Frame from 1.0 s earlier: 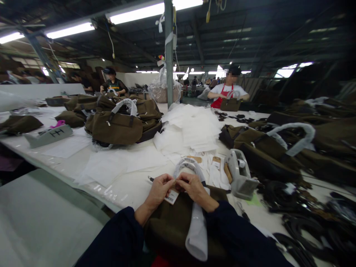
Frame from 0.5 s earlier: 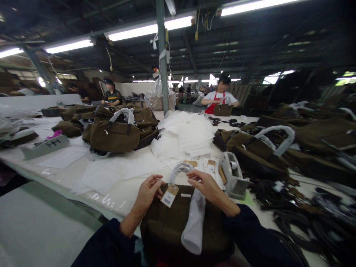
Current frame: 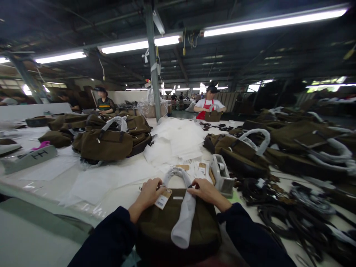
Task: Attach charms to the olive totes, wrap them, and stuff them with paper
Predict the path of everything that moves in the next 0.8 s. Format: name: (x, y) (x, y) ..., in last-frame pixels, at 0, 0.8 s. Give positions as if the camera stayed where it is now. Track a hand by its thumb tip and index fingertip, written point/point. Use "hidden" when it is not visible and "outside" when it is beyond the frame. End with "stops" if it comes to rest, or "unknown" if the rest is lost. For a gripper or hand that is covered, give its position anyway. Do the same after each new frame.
right hand: (189, 190)/(192, 187) (188, 199)/(185, 192)

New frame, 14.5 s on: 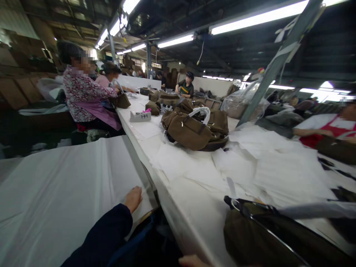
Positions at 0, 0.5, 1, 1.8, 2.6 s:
large white wrapping bag: (70, 197) (69, 198) (63, 201) (52, 214) (36, 230)
left hand: (140, 197)/(142, 194) (139, 192)/(136, 196) (131, 199)/(131, 201) (127, 227)/(127, 226) (142, 246)/(144, 245)

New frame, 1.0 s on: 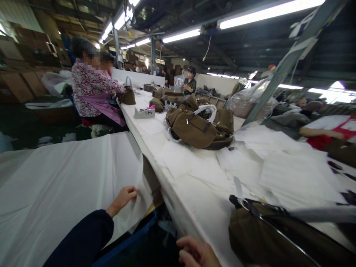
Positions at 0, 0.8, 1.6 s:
large white wrapping bag: (72, 193) (62, 205) (48, 219)
left hand: (136, 194)/(136, 196) (133, 220)/(133, 220) (149, 241)/(152, 239)
right hand: (179, 255)/(175, 249) (150, 205)/(152, 213) (128, 199)/(130, 199)

